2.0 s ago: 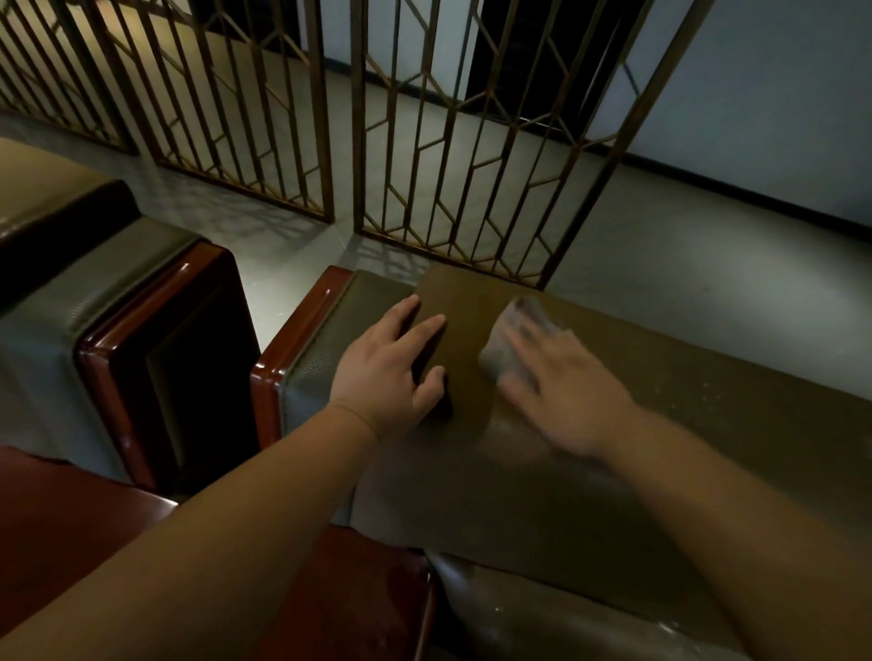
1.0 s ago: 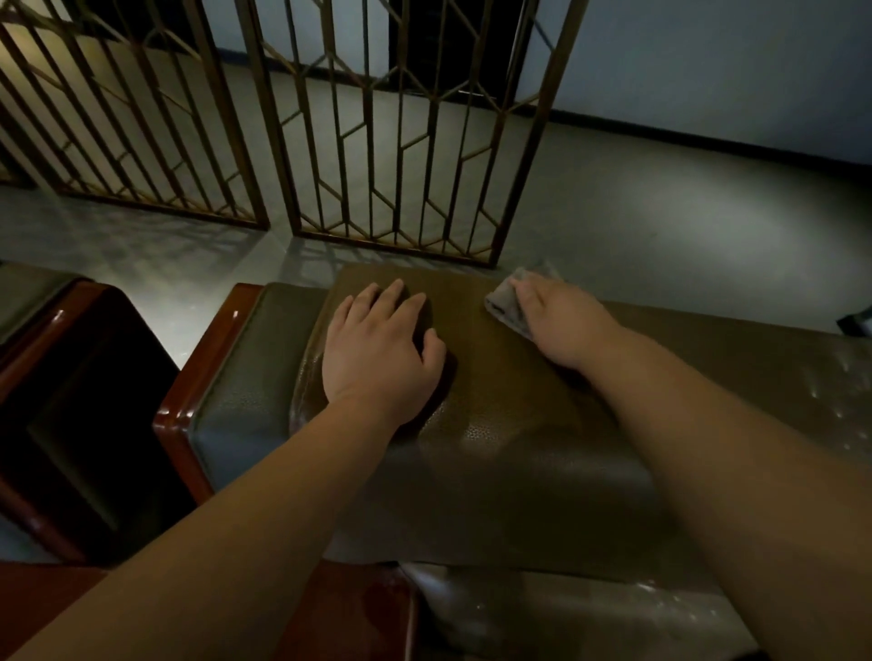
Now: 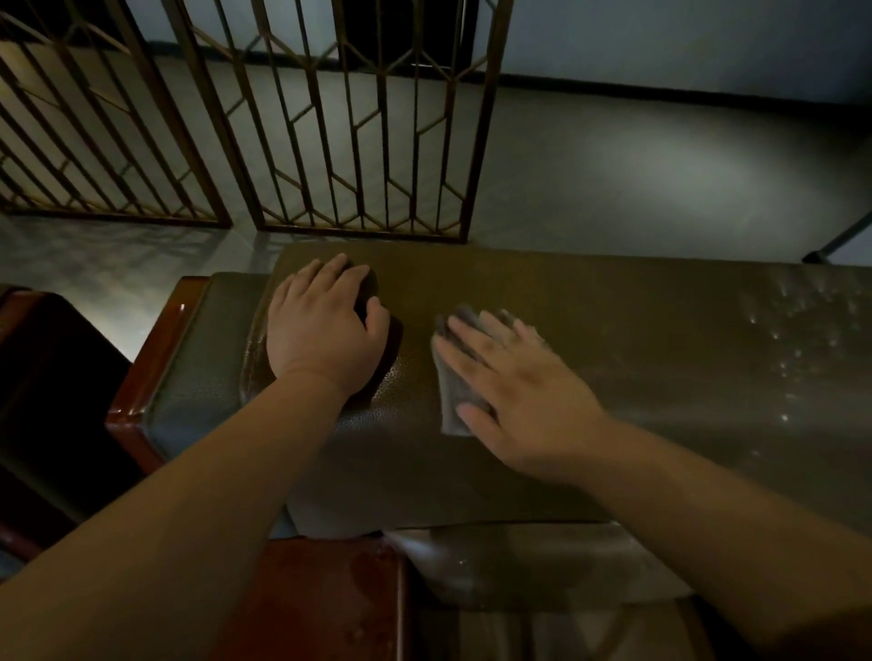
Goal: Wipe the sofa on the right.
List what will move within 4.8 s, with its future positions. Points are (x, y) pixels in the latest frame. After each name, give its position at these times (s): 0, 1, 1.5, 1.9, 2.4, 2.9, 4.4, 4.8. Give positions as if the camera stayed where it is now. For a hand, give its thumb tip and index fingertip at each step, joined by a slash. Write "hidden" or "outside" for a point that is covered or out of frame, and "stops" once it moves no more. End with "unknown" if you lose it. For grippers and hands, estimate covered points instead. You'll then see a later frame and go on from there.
gray cleaning cloth: (466, 371) (573, 275) (613, 273) (645, 297) (642, 325) (647, 358) (766, 312) (780, 324)
left hand: (374, 294)/(358, 265) (498, 313)/(477, 271) (496, 313)/(478, 270) (496, 313)/(478, 272) (495, 314)/(477, 273) (617, 304)/(591, 271) (619, 307)/(592, 269) (628, 308)/(601, 271)
right hand: (458, 402)/(440, 338) (567, 280)/(563, 248) (608, 270)/(613, 242) (643, 299)/(645, 265) (641, 332)/(644, 288) (650, 384)/(641, 323) (774, 312)/(778, 282) (793, 322)/(793, 295)

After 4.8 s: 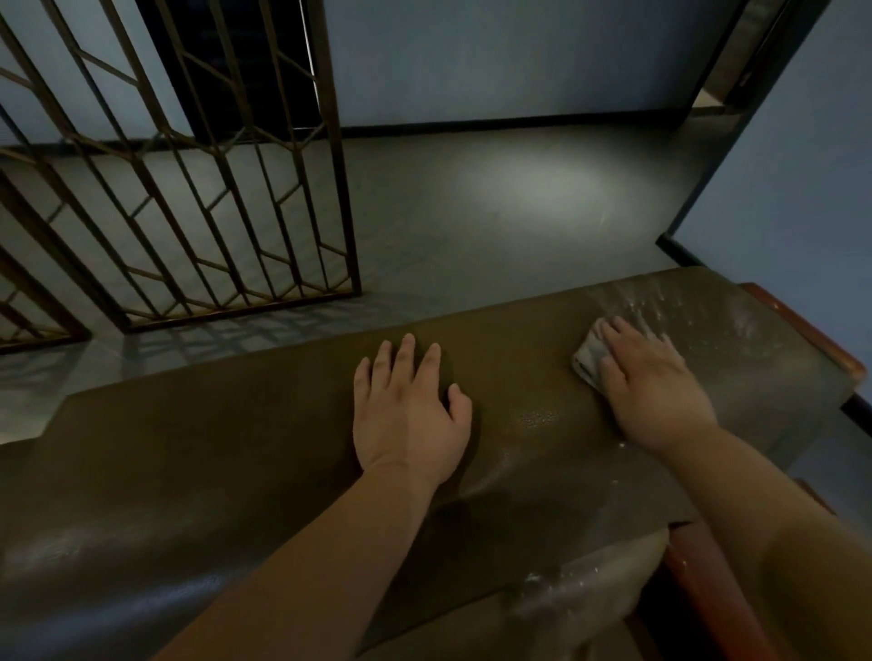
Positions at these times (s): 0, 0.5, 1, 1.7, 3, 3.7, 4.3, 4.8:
gray cleaning cloth: (599, 352) (609, 357) (602, 370) (678, 334) (675, 283) (671, 394) (737, 299) (730, 299)
left hand: (456, 378)/(432, 338) (460, 379)/(432, 339) (470, 377)/(440, 348) (572, 353)/(535, 319) (572, 354)/(536, 319) (570, 354)/(537, 318) (667, 341)/(628, 302) (664, 344)/(628, 303)
right hand: (605, 351)/(605, 320) (611, 361)/(614, 330) (607, 381)/(602, 337) (693, 342)/(674, 303) (677, 279)/(673, 263) (673, 420)/(656, 367) (752, 295)/(750, 274) (745, 300)/(743, 278)

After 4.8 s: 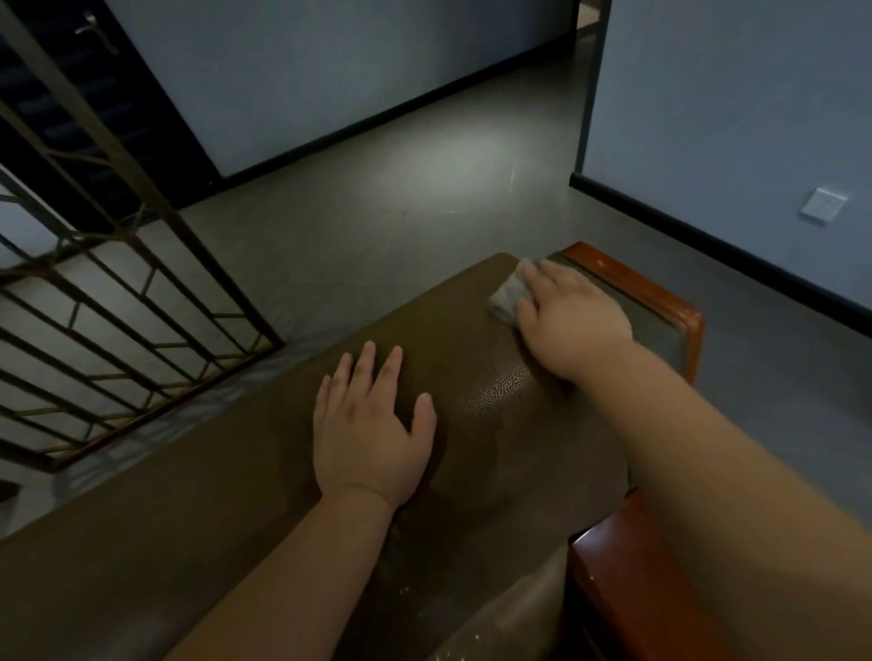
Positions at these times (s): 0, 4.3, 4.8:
gray cleaning cloth: (515, 293) (528, 493) (489, 536)
left hand: (423, 390)/(393, 344) (384, 506)/(403, 439) (348, 551)/(356, 472)
right hand: (523, 294)/(528, 261) (482, 510)/(527, 485) (458, 565)/(485, 528)

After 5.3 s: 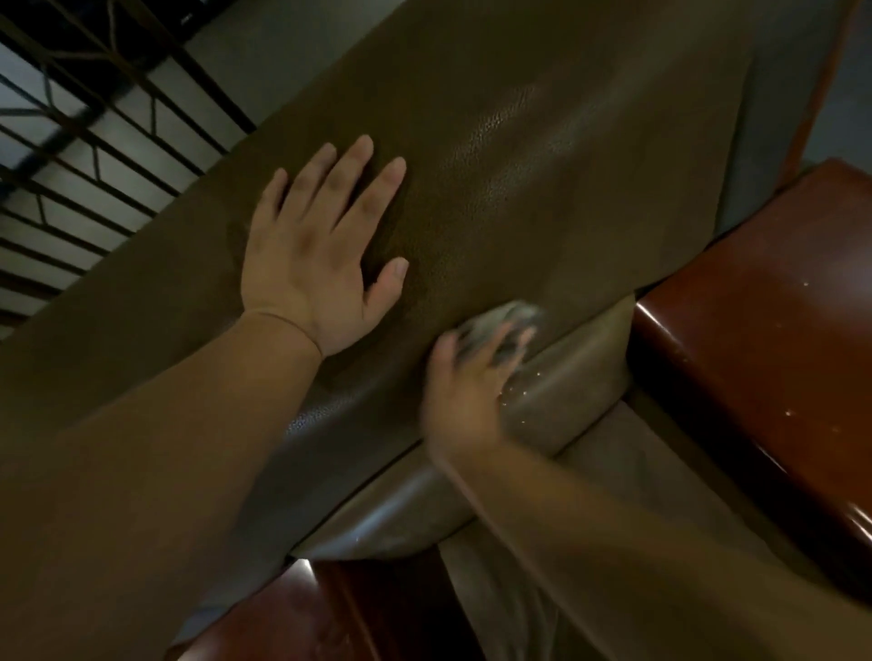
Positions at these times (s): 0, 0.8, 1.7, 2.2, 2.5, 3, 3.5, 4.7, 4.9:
gray cleaning cloth: (496, 335) (580, 303) (469, 293) (344, 417) (457, 309) (400, 420) (319, 459) (287, 493) (283, 493)
left hand: (395, 253)/(382, 157) (399, 248)/(388, 155) (394, 253)/(384, 161) (262, 420)/(256, 339) (270, 420)/(253, 347) (271, 417)/(252, 344) (270, 417)/(250, 344) (118, 477)/(80, 403) (117, 479)/(79, 403)
right hand: (450, 331)/(486, 292) (538, 292)/(589, 283) (417, 314)/(469, 274) (300, 439)/(350, 391) (418, 334)/(479, 295) (353, 428)/(407, 394) (272, 494)/(317, 436) (245, 501)/(303, 470) (252, 513)/(302, 473)

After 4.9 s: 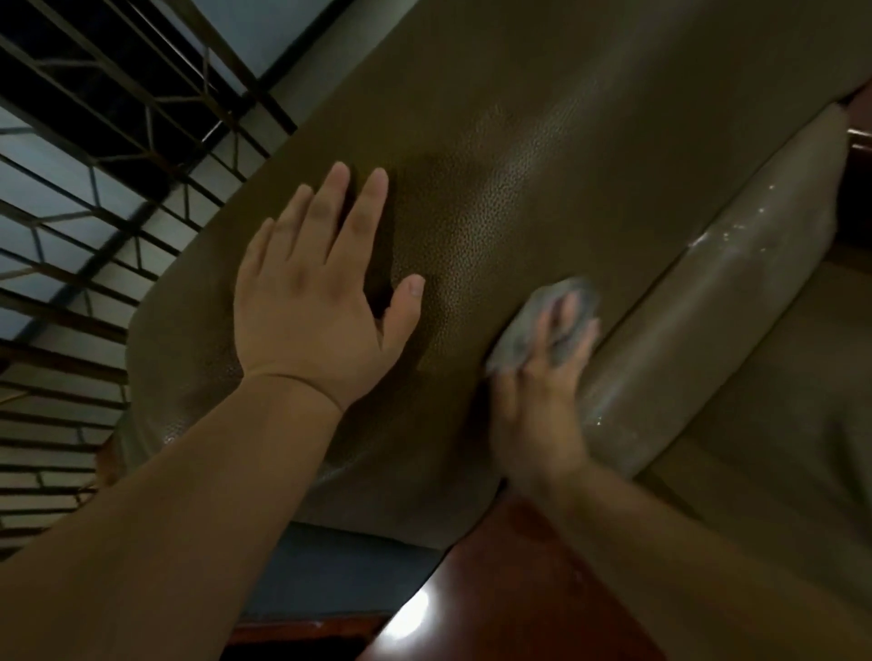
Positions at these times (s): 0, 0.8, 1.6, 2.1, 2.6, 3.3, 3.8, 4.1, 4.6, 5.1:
gray cleaning cloth: (545, 324) (426, 389) (399, 525) (531, 422) (629, 422) (634, 426) (642, 406) (619, 380) (646, 370) (613, 437)
left hand: (407, 267)/(367, 172) (381, 270)/(371, 182) (305, 402)/(269, 291) (309, 399)/(271, 294) (305, 393)/(256, 296) (540, 425)/(584, 357) (539, 414)/(583, 350) stops
right hand: (510, 358)/(563, 298) (373, 432)/(421, 350) (353, 563)/(401, 497) (483, 455)/(509, 421) (617, 409)/(675, 357) (628, 425)/(656, 386) (628, 398)/(675, 390) (606, 382)/(649, 346) (612, 360)/(680, 341) (642, 426)/(653, 430)

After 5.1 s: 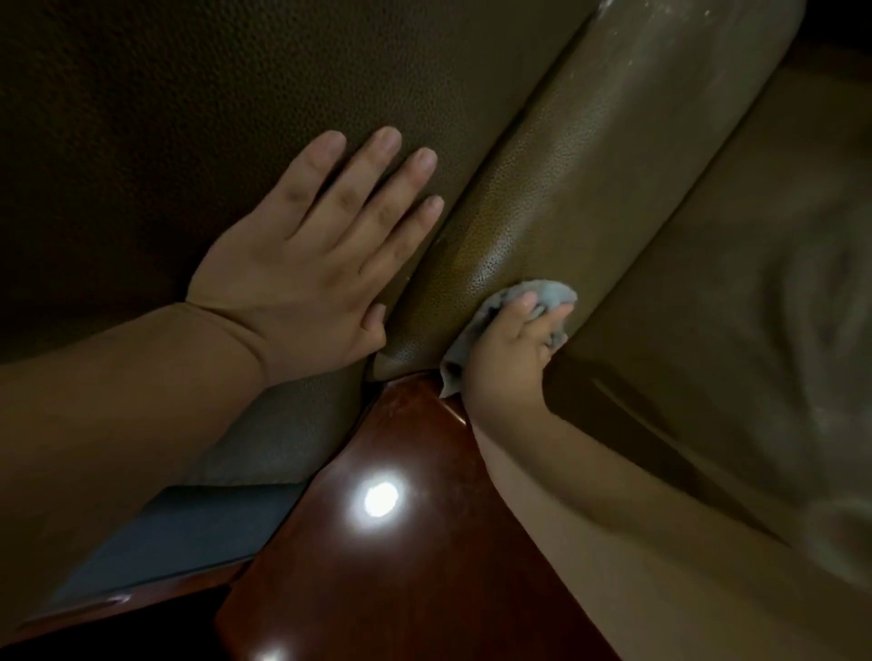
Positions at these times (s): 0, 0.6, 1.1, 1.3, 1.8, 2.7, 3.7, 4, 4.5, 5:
gray cleaning cloth: (511, 320) (602, 271) (625, 160) (622, 230) (576, 145) (588, 114) outside outside (727, 19) outside
left hand: (383, 287)/(428, 176) (395, 291)/(427, 182) (398, 287)/(430, 176) (469, 256)/(487, 121) (489, 177)/(538, 30) (479, 172)/(523, 33) (593, 45)/outside (594, 45)/outside (609, 37)/outside (700, 15)/outside
right hand: (541, 300)/(561, 307) (570, 271)/(630, 247) (584, 164)/(653, 123) (591, 222)/(643, 209) (530, 164)/(592, 89) (536, 156)/(556, 74) outside outside (695, 51)/outside outside

